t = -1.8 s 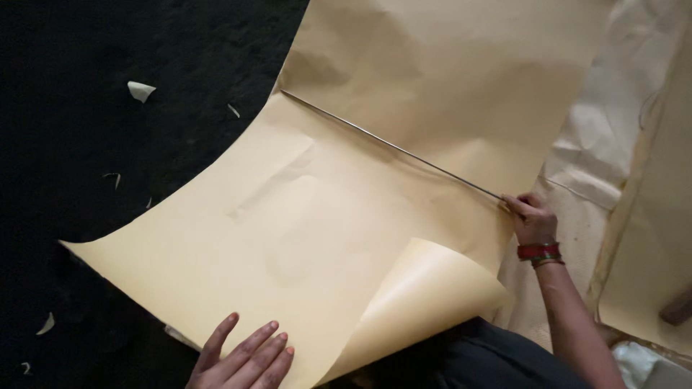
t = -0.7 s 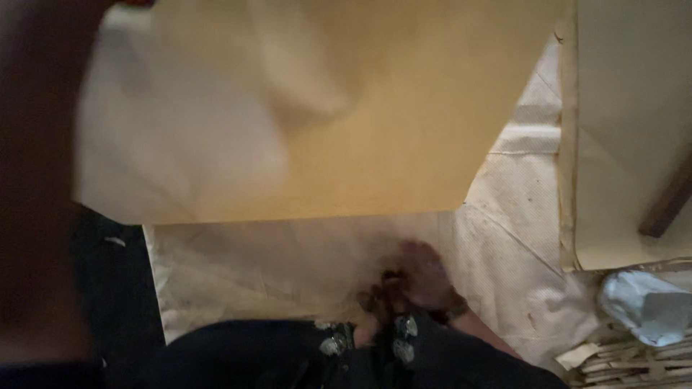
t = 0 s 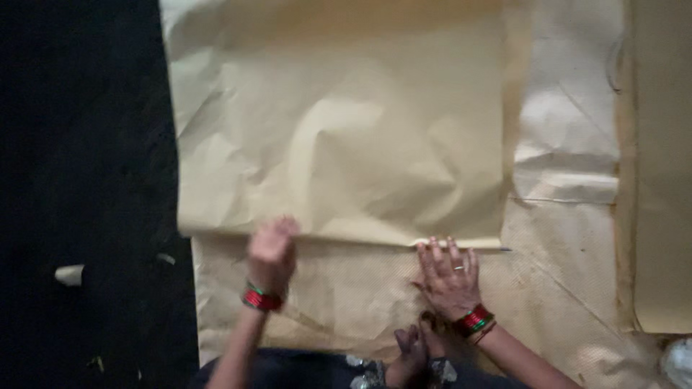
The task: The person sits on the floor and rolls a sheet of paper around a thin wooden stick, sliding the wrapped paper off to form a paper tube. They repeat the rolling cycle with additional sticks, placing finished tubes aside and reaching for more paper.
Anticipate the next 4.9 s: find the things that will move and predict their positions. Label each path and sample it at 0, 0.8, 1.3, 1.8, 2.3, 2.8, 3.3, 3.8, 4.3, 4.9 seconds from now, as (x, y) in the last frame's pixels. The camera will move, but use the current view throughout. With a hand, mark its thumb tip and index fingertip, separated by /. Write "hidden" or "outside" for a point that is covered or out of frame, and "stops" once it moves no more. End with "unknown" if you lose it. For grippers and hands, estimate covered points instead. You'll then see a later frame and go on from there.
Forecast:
thin metal rod: (344, 241) (331, 280) (363, 329) (375, 336) (380, 336) (380, 339) (381, 340) (381, 336) (383, 332) (373, 345)
tan paper sheet: (341, 121) (342, 131) (362, 163) (373, 187) (367, 189) (369, 194) (374, 190) (371, 196) (369, 198) (370, 206)
left hand: (286, 232)/(295, 220) (334, 248)/(343, 237) (316, 268)/(303, 262) (344, 271)/(335, 272) (355, 276)/(341, 274) (331, 276)/(319, 272) (286, 282)/(271, 279) (305, 281)/(289, 279) (335, 275)/(327, 273) (295, 284)/(288, 283)
right hand: (413, 281)/(421, 245) (357, 257)/(352, 240) (478, 270)/(495, 266) (398, 270)/(400, 269) (402, 278)/(417, 276) (431, 285)/(433, 278) (482, 273)/(501, 267) (458, 276)/(474, 269) (419, 276)/(427, 270) (493, 273)/(507, 270)

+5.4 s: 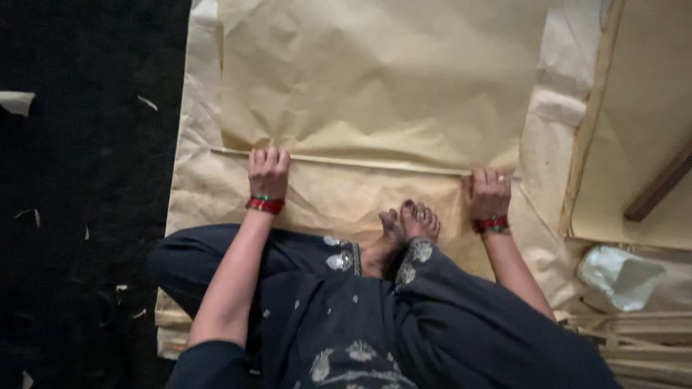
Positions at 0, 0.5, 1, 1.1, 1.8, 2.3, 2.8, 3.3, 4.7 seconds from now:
thin metal rod: (365, 164) (365, 169) (364, 166) (364, 165) (362, 158) (372, 147) (378, 152) (382, 163) (364, 184)
tan paper sheet: (376, 82) (380, 94) (378, 91) (377, 91) (374, 86) (385, 82) (390, 81) (391, 94) (377, 115)
left hand: (289, 154)/(284, 152) (307, 159)/(302, 155) (281, 158)/(271, 155) (279, 154)/(274, 155) (288, 154)/(267, 131) (298, 129)/(260, 104) (359, 149)/(358, 143) (366, 166)/(360, 157) (365, 183)/(361, 176)
right hand: (460, 178)/(468, 179) (398, 173)/(410, 163) (450, 180)/(469, 172) (450, 178)/(468, 173) (445, 176)/(470, 155) (434, 141)/(484, 127) (418, 148)/(452, 122) (404, 131)/(433, 104) (432, 178)/(464, 154)

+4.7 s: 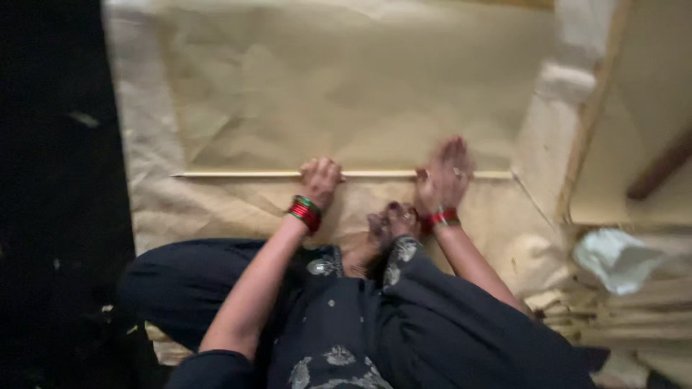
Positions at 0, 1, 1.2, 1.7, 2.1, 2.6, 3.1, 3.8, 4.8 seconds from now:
thin metal rod: (344, 174) (366, 154) (367, 152) (363, 154) (355, 190) (357, 159) (362, 162) (360, 88) (374, 160)
tan paper sheet: (351, 95) (372, 106) (372, 105) (367, 123) (360, 165) (359, 150) (362, 162) (360, 88) (374, 160)
left hand: (346, 172)/(340, 165) (360, 154)/(354, 146) (356, 151)/(355, 149) (356, 153)/(350, 146) (350, 182)/(349, 175) (354, 161)/(353, 155) (350, 132)/(336, 102) (348, 61)/(325, 32) (348, 126)/(331, 94)
right hand: (417, 161)/(451, 133) (434, 110)/(473, 78) (428, 129)/(464, 101) (444, 116)/(480, 91) (427, 178)/(459, 151) (451, 124)/(489, 99) (418, 135)/(452, 107) (377, 46)/(414, 2) (381, 139)/(410, 105)

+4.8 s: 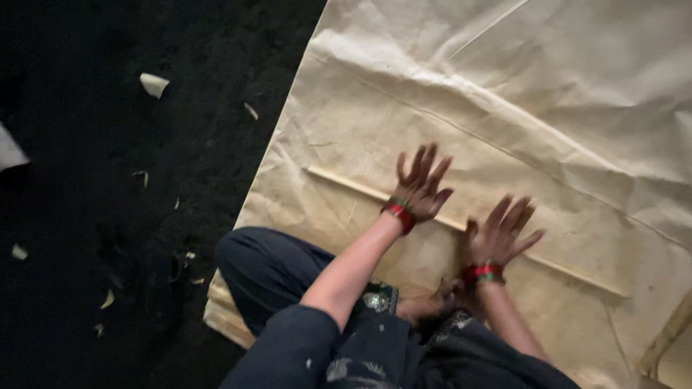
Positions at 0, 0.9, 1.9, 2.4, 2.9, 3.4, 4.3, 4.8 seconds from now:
thin metal rod: (465, 229) (498, 152) (429, 211) (439, 218) (449, 225) (460, 233) (495, 170) (518, 124)
tan paper sheet: (465, 229) (498, 150) (429, 211) (438, 202) (458, 256) (460, 233) (495, 170) (518, 124)
left hand: (451, 190)/(450, 158) (485, 94)/(475, 52) (391, 200)/(382, 194) (416, 190)/(415, 187) (431, 231)/(432, 207) (412, 164)/(400, 130) (434, 99)/(418, 60) (466, 73)/(458, 23)
right hand: (478, 213)/(520, 193) (499, 125)/(547, 98) (541, 204)/(592, 187) (535, 229)/(566, 191) (440, 207)/(485, 200) (422, 186)/(460, 169) (435, 121)/(476, 98) (462, 71)/(517, 41)

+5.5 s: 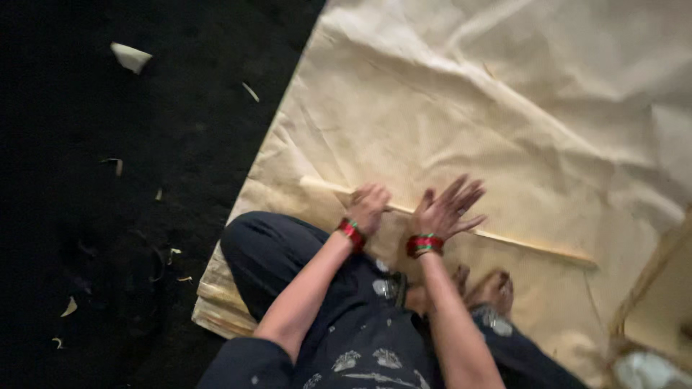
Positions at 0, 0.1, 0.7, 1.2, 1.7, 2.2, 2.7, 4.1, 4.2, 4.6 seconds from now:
thin metal rod: (488, 154) (485, 160) (463, 195) (473, 166) (484, 136) (437, 220) (430, 212) (432, 235) (431, 235) (405, 232)
tan paper sheet: (448, 223) (447, 228) (463, 195) (479, 160) (484, 136) (437, 220) (430, 212) (435, 232) (434, 233) (408, 229)
left hand: (397, 201)/(395, 190) (393, 215)/(388, 197) (423, 138)/(416, 100) (445, 103)/(440, 58) (441, 122)/(441, 108) (401, 205)/(395, 199) (391, 204)/(393, 197) (417, 238)/(425, 222) (414, 238)/(424, 223) (354, 224)/(362, 201)
right hand: (432, 179)/(472, 166) (426, 190)/(463, 178) (443, 139)/(483, 127) (457, 118)/(504, 107) (486, 68)/(543, 53) (546, 233)/(587, 204) (513, 215)/(555, 204) (497, 271)/(498, 266) (504, 275)/(509, 267) (611, 363)/(649, 379)

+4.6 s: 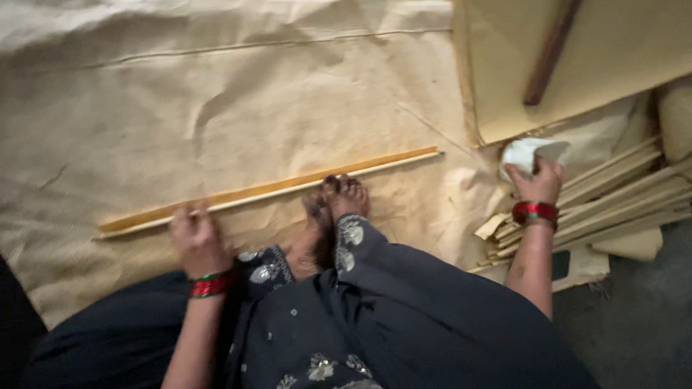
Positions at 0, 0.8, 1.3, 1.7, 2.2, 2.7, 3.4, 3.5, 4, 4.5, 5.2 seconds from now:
thin metal rod: (270, 196) (267, 192) (297, 165) (287, 167) (282, 169) stops
tan paper sheet: (270, 191) (268, 188) (295, 161) (285, 162) stops
left hand: (215, 227)/(202, 202) (198, 227)/(168, 206) (217, 189)/(190, 176) (166, 185)/(150, 171) (151, 181)/(151, 170) (159, 180)/(158, 173) (157, 178)/(154, 168) (155, 177)/(152, 169) (190, 178)/(184, 172) (187, 175)/(178, 168) (216, 163)/(155, 168)
right hand: (505, 166)/(536, 156) (549, 162)/(560, 145) (373, 150)/(334, 132) (178, 166)/(132, 183) (149, 176)/(117, 196) (177, 168)/(144, 185) (150, 179)/(124, 199) (171, 175)/(148, 197) (207, 165)/(178, 186) (238, 165)/(206, 181) (307, 161)/(275, 165)

